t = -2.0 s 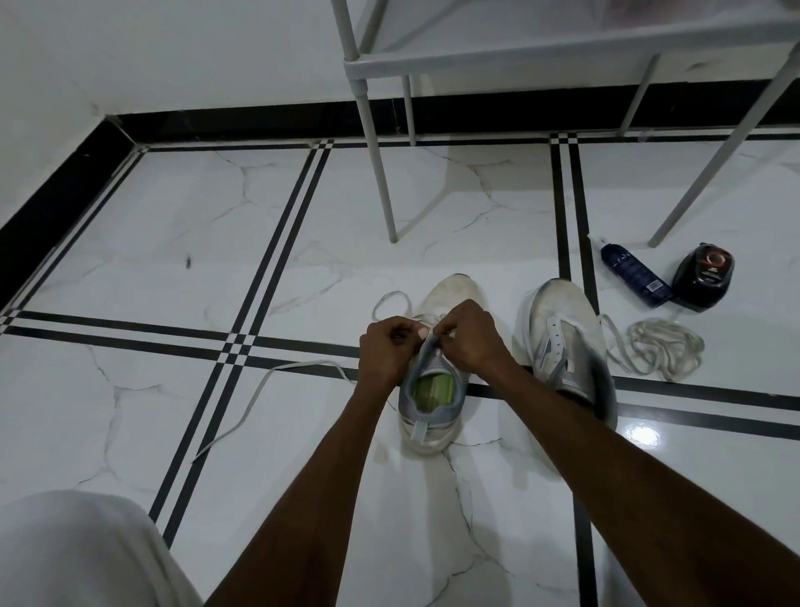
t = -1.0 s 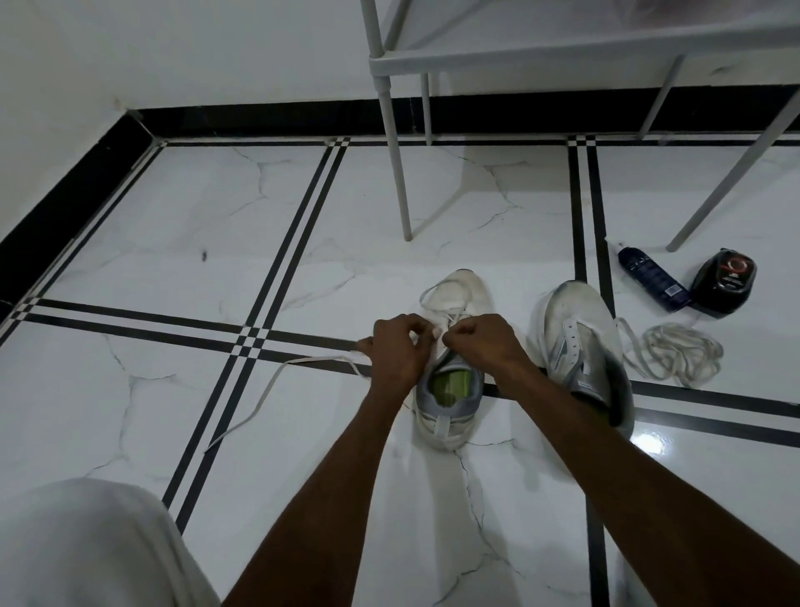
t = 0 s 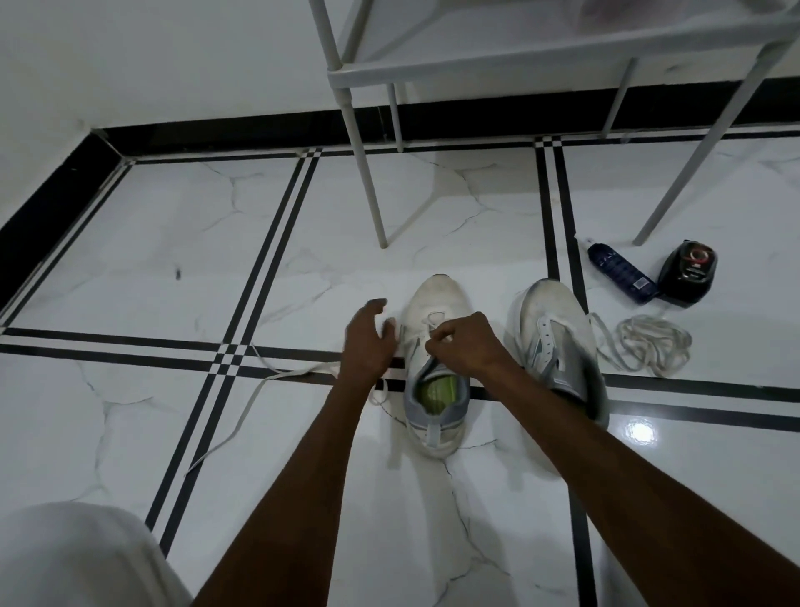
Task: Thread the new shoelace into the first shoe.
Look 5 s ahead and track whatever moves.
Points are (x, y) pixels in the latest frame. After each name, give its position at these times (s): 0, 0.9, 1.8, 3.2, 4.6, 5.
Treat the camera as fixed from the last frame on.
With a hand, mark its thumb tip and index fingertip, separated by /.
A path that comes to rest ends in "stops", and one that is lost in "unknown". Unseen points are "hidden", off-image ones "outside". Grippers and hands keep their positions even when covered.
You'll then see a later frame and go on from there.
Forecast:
white shoelace: (388, 369) (382, 298) (388, 307) (438, 324) (444, 326) (445, 311)
left hand: (392, 326)/(383, 310) (361, 290)/(361, 326) (382, 285)/(386, 318) (431, 324)/(429, 326) (441, 332)/(431, 350) (435, 334)/(427, 353)
right hand: (428, 344)/(427, 343) (396, 315)/(395, 288) (391, 308)/(387, 312) (453, 332)/(449, 333) (456, 324)/(452, 328) (451, 319)/(452, 308)

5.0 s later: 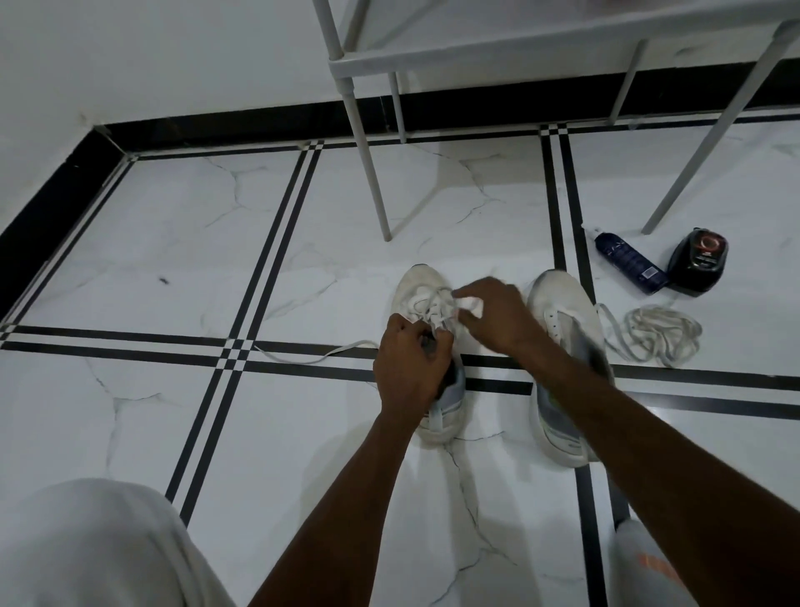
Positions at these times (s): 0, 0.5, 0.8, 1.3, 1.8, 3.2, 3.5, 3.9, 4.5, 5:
white shoelace: (450, 304) (463, 308) (475, 321) (454, 333) (451, 268) (426, 294) (424, 292) (406, 314) stops
left hand: (441, 327)/(433, 346) (437, 330)/(431, 345) (433, 332)/(428, 345) (439, 333)/(430, 340) (424, 274)/(432, 268) (420, 284)/(411, 278) (433, 343)/(409, 338) (404, 335)/(406, 337) (398, 317)/(411, 333) (400, 326)/(405, 330)
right hand: (457, 312)/(458, 301) (462, 292)/(466, 276) (517, 317)/(518, 313) (456, 341)/(459, 340) (476, 263)/(483, 273) (437, 284)/(435, 286) (437, 274)/(426, 276) (416, 319)/(416, 321) (421, 326)/(430, 344) (413, 322)/(431, 340)

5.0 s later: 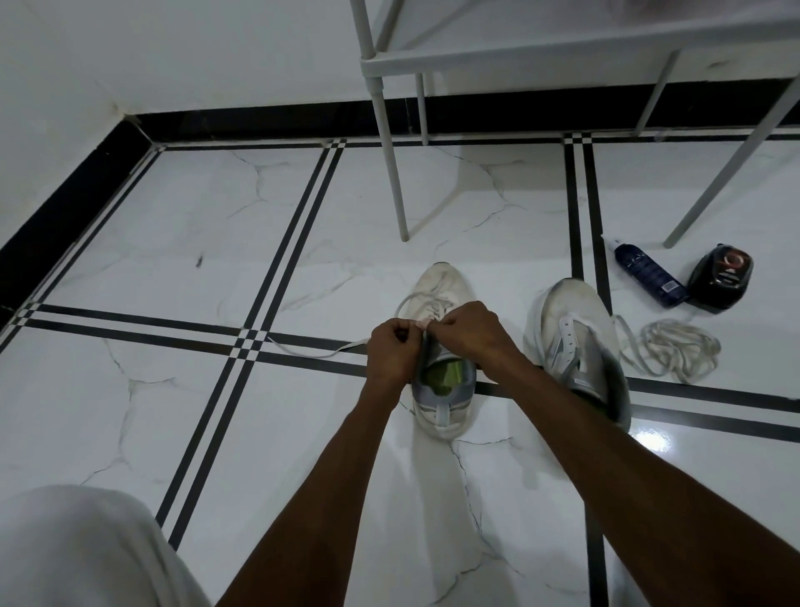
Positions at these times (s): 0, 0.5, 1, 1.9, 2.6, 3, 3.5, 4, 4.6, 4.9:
white shoelace: (422, 315) (381, 332) (375, 323) (409, 333) (418, 318) (404, 278) (385, 282) (383, 294) (384, 302) (390, 296)
left hand: (414, 325)/(418, 330) (329, 340)/(342, 348) (325, 326)/(323, 323) (402, 325)/(400, 332) (395, 305)/(399, 337) (371, 277)/(367, 313) (374, 282)/(377, 315) (367, 282)/(371, 316) (383, 288)/(374, 307) (390, 284)/(378, 290)
right hand: (426, 322)/(444, 340) (439, 329)/(448, 342) (440, 328)/(438, 334) (438, 330)/(433, 337) (449, 311)/(449, 301) (450, 278)/(435, 282) (392, 293)/(383, 277) (395, 288)/(388, 275) (391, 303)/(386, 314) (393, 306)/(389, 307)

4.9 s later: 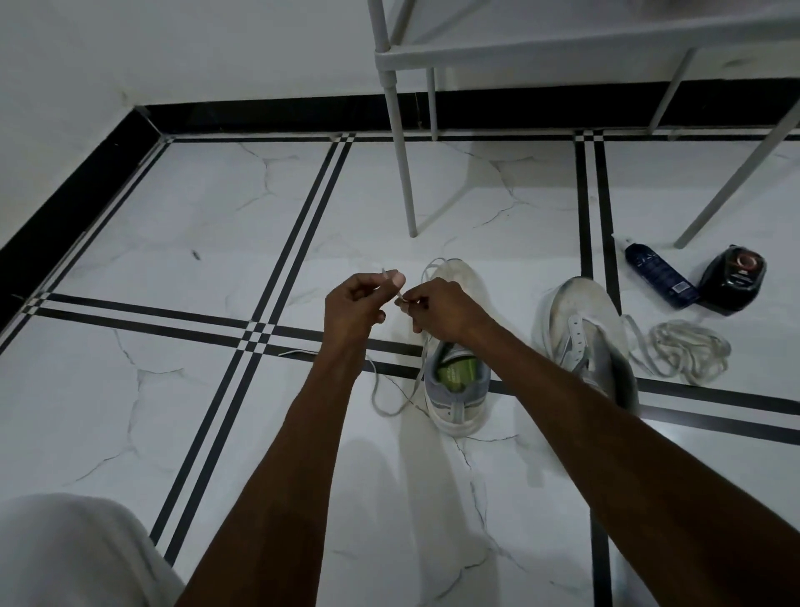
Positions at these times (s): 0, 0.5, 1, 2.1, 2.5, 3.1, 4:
white shoelace: (400, 292) (457, 305) (459, 322) (457, 300) (463, 308) (456, 307) (493, 327)
left hand: (401, 279)/(389, 285) (442, 296)/(441, 297) (454, 327)/(452, 323) (463, 320)/(460, 320) (476, 323)/(462, 338) (470, 330)/(461, 352) (468, 329)/(460, 350)
right hand: (403, 301)/(398, 302) (455, 347)/(483, 306) (478, 324)/(471, 326) (472, 318)/(472, 324) (481, 328)/(477, 333) (476, 319)/(474, 312) (517, 346)/(523, 339)

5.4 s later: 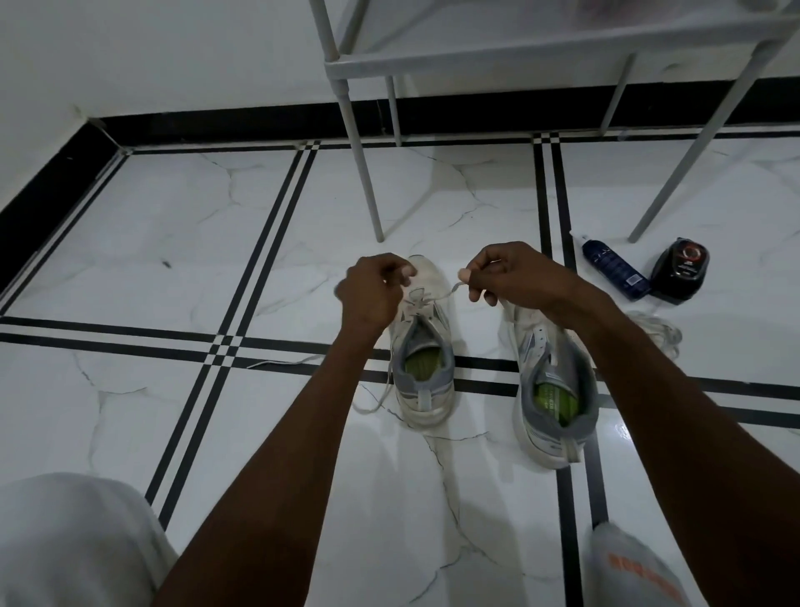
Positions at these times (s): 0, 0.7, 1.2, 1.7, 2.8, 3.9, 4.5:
white shoelace: (442, 293) (450, 280) (409, 286) (405, 309) (405, 305) (408, 313) (391, 318)
left hand: (402, 270)/(412, 272) (443, 276)/(447, 281) (402, 288)/(385, 283) (412, 336)/(400, 326) (396, 330)/(399, 329) (400, 321)/(399, 326) (366, 324)/(373, 321)
right hand: (459, 272)/(468, 283) (457, 271)/(464, 277) (424, 274)/(422, 281) (411, 303)/(412, 305) (406, 324)/(408, 324) (411, 323)/(418, 334) (415, 325)/(418, 331)

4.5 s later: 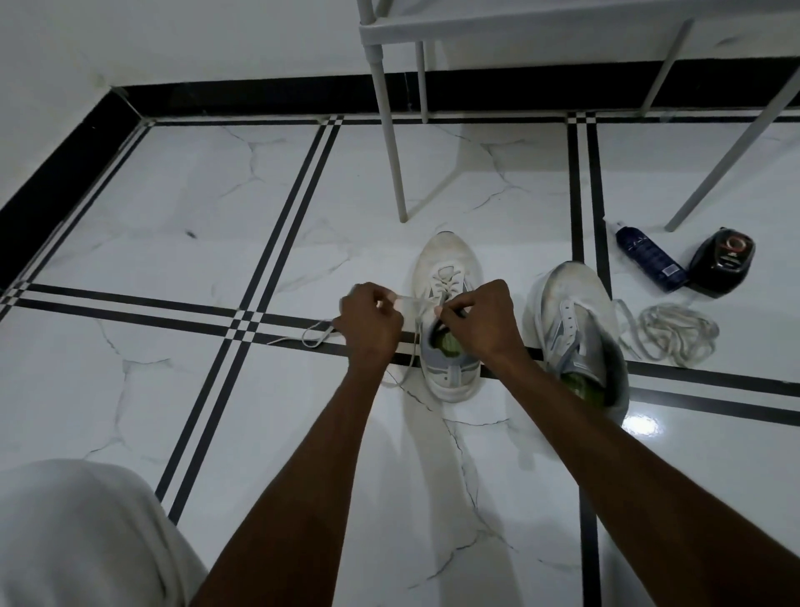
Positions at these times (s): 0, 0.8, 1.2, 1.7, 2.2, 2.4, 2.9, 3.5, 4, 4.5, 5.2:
white shoelace: (415, 299) (417, 315) (415, 292) (391, 239) (398, 252) (387, 277) (383, 256) (450, 292) (450, 300) (446, 284) (507, 271)
left hand: (390, 304)/(396, 302) (408, 314)/(409, 323) (398, 278)/(394, 307) (347, 259)/(351, 290) (363, 258)/(367, 291) (381, 261)/(384, 289) (365, 240)/(355, 250) (446, 285)/(446, 284) (448, 303)/(447, 300) (448, 302)/(446, 300) (453, 312)/(449, 335)
right hand: (440, 307)/(442, 314) (467, 308)/(473, 318) (448, 288)/(447, 269) (422, 257)/(424, 238) (412, 259)/(413, 231) (390, 273)/(385, 285) (409, 278)/(405, 266) (460, 308)/(461, 307) (465, 302)/(462, 301) (462, 300)/(461, 299) (613, 234)/(612, 226)

